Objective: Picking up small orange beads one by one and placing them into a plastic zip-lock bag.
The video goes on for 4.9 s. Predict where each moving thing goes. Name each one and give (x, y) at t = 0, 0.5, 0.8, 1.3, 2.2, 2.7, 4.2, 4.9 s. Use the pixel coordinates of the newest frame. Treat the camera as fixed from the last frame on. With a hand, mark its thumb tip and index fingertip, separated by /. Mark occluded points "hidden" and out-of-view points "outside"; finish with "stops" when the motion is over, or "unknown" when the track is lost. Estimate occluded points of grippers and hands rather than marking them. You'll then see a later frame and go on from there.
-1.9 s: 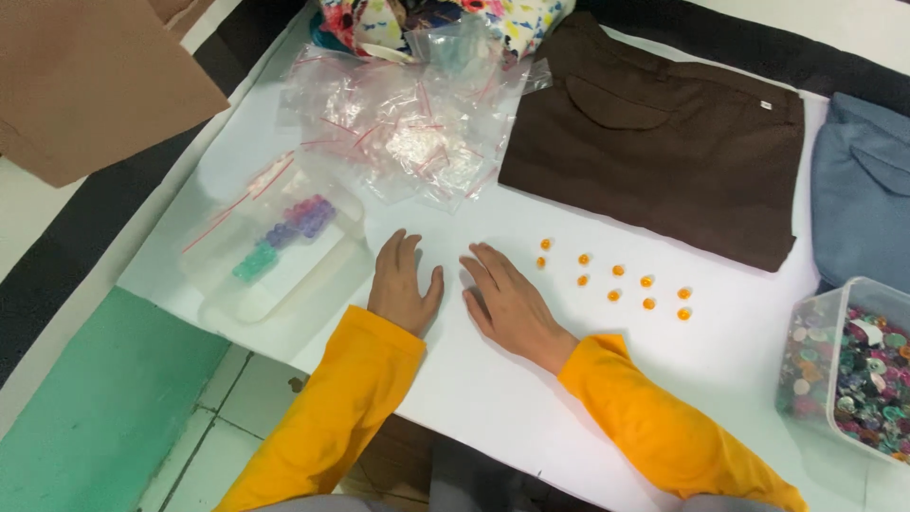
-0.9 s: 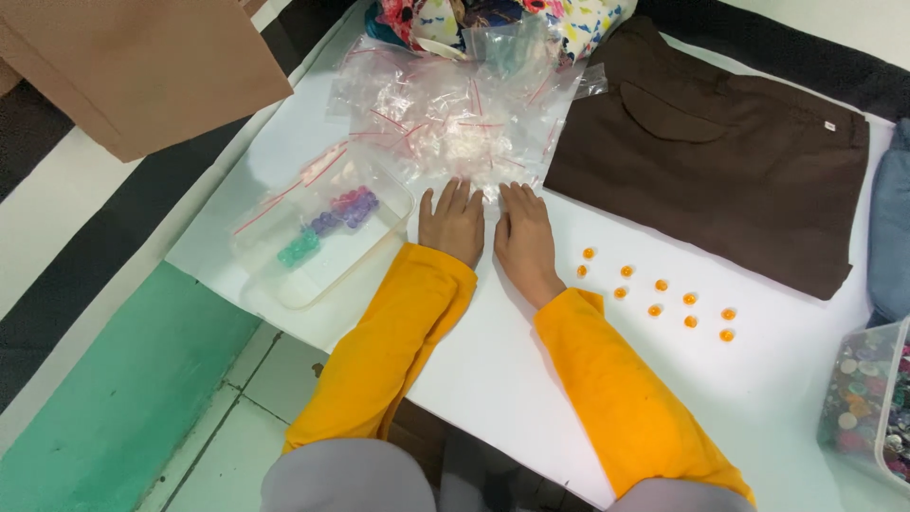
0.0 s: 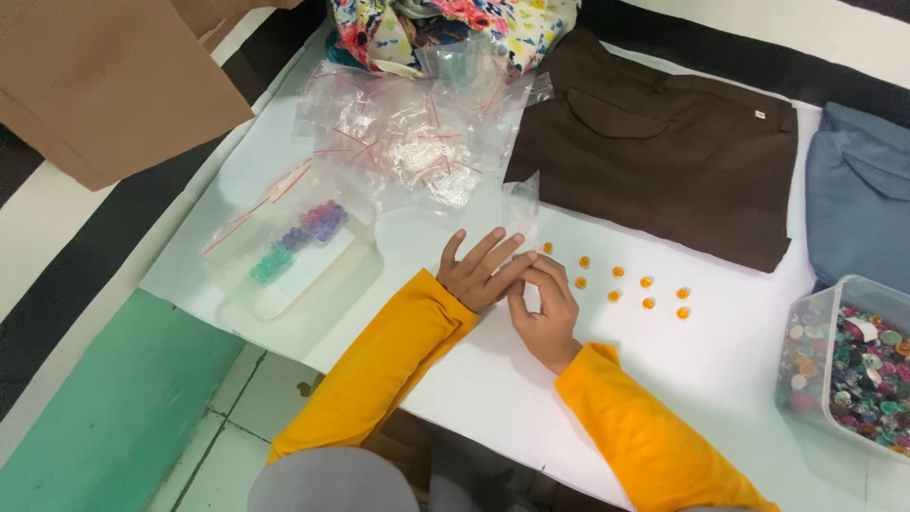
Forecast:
small clear zip-lock bag: (520, 210) (571, 243) (587, 272) (591, 274) (591, 266) (589, 266) (586, 259) (546, 227)
left hand: (522, 274)/(534, 255) (587, 273)/(593, 272) (595, 278)/(612, 253) (605, 290)/(625, 247) (607, 281)/(621, 236) (602, 276)/(620, 236) (610, 290)/(623, 252) (565, 251)/(565, 189)
right hand: (520, 276)/(515, 270) (608, 282)/(610, 279) (608, 281)/(609, 277) (619, 279)/(619, 272) (613, 279)/(624, 264) (609, 280)/(615, 269) (601, 286)/(599, 282) (591, 282)/(593, 251)

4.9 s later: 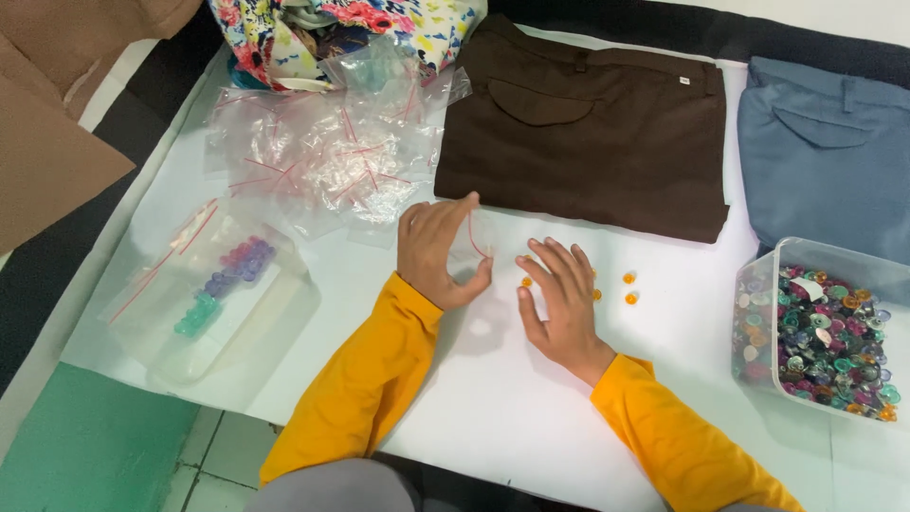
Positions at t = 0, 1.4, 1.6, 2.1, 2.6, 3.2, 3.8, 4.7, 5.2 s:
small clear zip-lock bag: (466, 239) (503, 307) (492, 291) (446, 243) (475, 263) (510, 304) (511, 232) (547, 291) (541, 277)
left hand: (491, 259)/(477, 197) (491, 302)/(536, 291) (477, 275)/(535, 266) (412, 220)/(468, 193) (443, 243)/(504, 221) (508, 313)/(538, 284) (480, 204)/(543, 198) (533, 264)/(586, 276) (512, 246)/(579, 252)
right hand: (522, 288)/(519, 257) (533, 292)/(517, 273) (558, 273)/(538, 250) (534, 300)/(512, 275) (545, 276)/(539, 265) (539, 293)/(520, 286) (550, 297)/(543, 265) (579, 274)/(572, 269) (608, 250)/(592, 237)

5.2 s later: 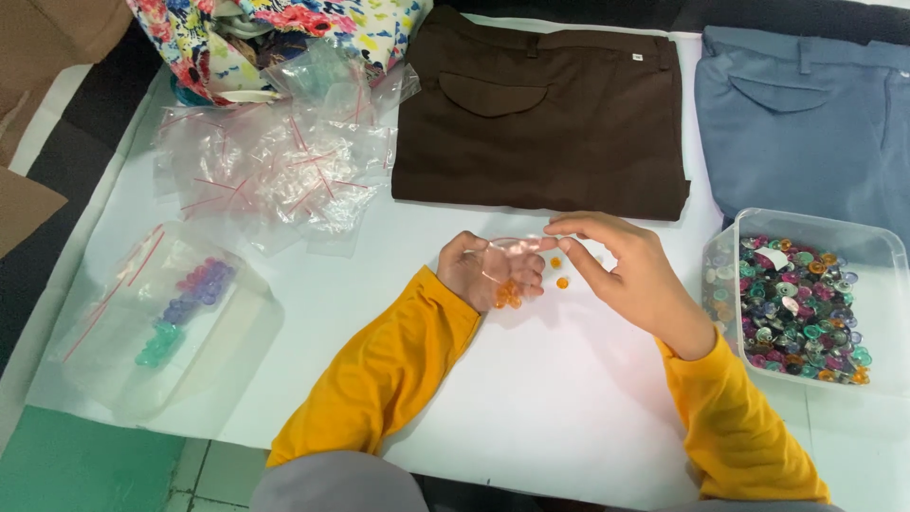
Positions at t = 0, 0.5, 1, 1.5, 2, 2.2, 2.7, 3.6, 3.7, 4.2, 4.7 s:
small clear zip-lock bag: (509, 273) (475, 230) (514, 281) (513, 286) (486, 235) (487, 239) (518, 291) (535, 274) (547, 263) (528, 239) (529, 238)
left hand: (476, 244)/(546, 243) (438, 214)/(497, 188) (482, 255)/(552, 256) (492, 257)/(551, 271) (449, 218)/(508, 196) (453, 221)/(512, 200) (498, 269)/(561, 274) (534, 276)/(555, 261) (543, 280)/(554, 247) (503, 243)/(519, 234) (526, 261)/(524, 251)
right hand: (565, 243)/(548, 230) (556, 297)/(543, 284) (554, 259)/(550, 243) (548, 266)/(531, 249) (594, 285)/(583, 265) (588, 287)/(580, 283) (559, 274)/(553, 272) (556, 266)/(555, 258) (565, 255)/(563, 243) (530, 262)/(526, 257) (532, 252)/(526, 254)

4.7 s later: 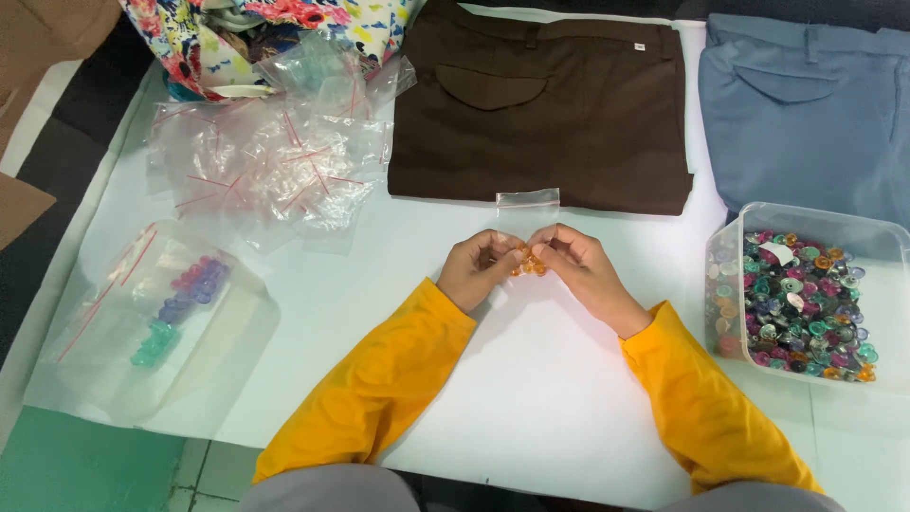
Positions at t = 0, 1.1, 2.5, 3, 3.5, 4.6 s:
small clear zip-lock bag: (528, 232) (522, 243) (538, 230) (545, 238) (542, 236) (538, 244)
left hand: (524, 254)/(522, 245) (521, 260)/(520, 256) (533, 277)/(526, 264) (531, 285)/(524, 249) (534, 286)/(523, 255) (536, 278)/(526, 252)
right hand: (529, 245)/(524, 247) (532, 248)/(530, 248) (535, 262)/(535, 244) stops

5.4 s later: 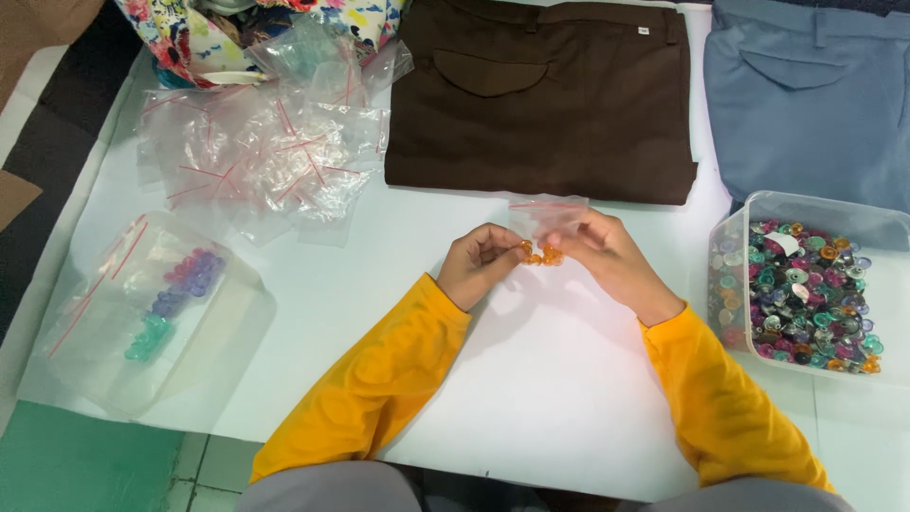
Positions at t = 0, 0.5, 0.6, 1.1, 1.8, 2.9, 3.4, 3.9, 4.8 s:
left hand: (526, 253)/(522, 242) (525, 245)/(522, 237) (525, 245)/(524, 238) (526, 250)/(523, 241) (546, 280)/(534, 250) (547, 276)/(534, 266) (538, 266)/(527, 260) (545, 279)/(537, 260) (535, 257)/(536, 240)
right hand: (545, 240)/(540, 227) (549, 244)/(546, 230) (549, 244)/(546, 231) (545, 245)/(544, 232) (540, 250)/(542, 234) (536, 257)/(534, 239) (547, 249)/(543, 236) (543, 257)/(539, 243) (550, 252)/(546, 231)

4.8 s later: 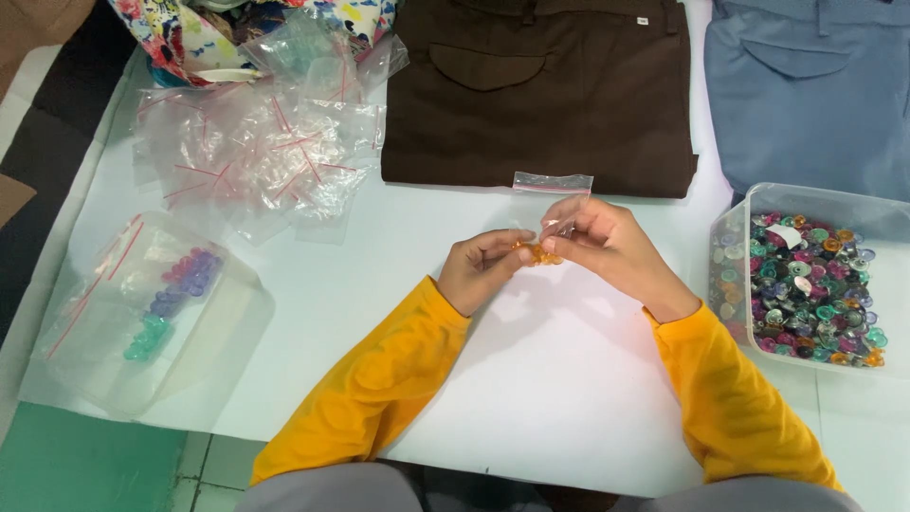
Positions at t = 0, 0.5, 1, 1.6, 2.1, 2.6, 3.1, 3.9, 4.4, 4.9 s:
small clear zip-lock bag: (547, 219) (537, 224) (534, 221) (522, 246) (526, 260) (524, 263) (523, 268) (519, 278) (518, 269) (510, 267)
left hand: (532, 253)/(533, 236) (516, 246)/(521, 237) (516, 247)/(518, 241) (504, 244)/(505, 231) (503, 234)/(502, 235) (497, 231)/(495, 238) (510, 243)/(506, 247) (516, 245)/(511, 245) (512, 238)/(508, 238) (504, 239)/(502, 239)
right hand: (546, 248)/(542, 227) (534, 245)/(528, 233) (536, 243)/(531, 234) (535, 251)/(528, 253) (546, 223)/(544, 228) (542, 225)/(540, 235) (530, 234)/(532, 237) (523, 244)/(521, 242) (535, 232)/(530, 232) (528, 237)/(525, 237)

